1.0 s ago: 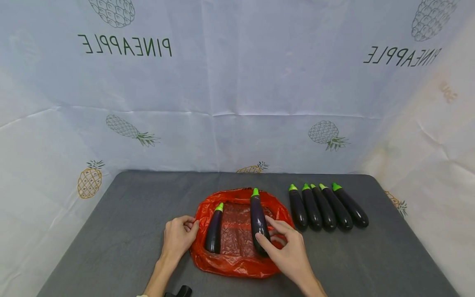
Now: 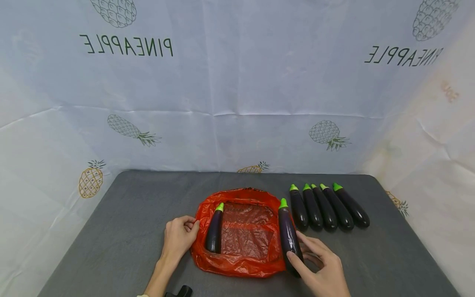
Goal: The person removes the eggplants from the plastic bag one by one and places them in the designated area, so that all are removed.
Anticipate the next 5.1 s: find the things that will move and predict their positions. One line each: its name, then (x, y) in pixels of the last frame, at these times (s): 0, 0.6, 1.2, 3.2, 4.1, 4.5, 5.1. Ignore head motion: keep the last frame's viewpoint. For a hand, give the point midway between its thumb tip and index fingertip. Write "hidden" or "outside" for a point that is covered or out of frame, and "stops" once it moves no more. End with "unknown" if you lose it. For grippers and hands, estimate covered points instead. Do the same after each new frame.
purple eggplant with green stem: (289, 239) (310, 251) (318, 262) stops
right hand: (292, 242) (313, 256) (323, 274) (319, 256) (285, 237) (257, 232) (231, 226)

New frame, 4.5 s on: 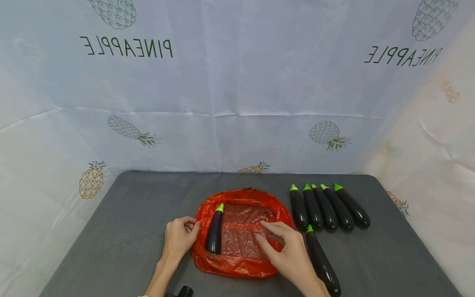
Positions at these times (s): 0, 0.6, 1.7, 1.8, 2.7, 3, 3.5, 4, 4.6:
purple eggplant with green stem: (215, 230) (215, 230) (215, 229) (215, 229) (218, 225) (221, 222) (227, 220) (237, 220) (253, 223)
right hand: (257, 233) (232, 226) (212, 229) (211, 230) (216, 223) (219, 219) (224, 218) (234, 219) (250, 223)

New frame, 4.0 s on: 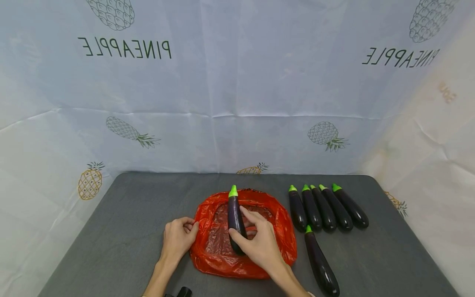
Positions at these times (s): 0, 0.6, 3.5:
purple eggplant with green stem: (236, 221) (252, 223) (335, 262)
right hand: (233, 219) (249, 224) (340, 266)

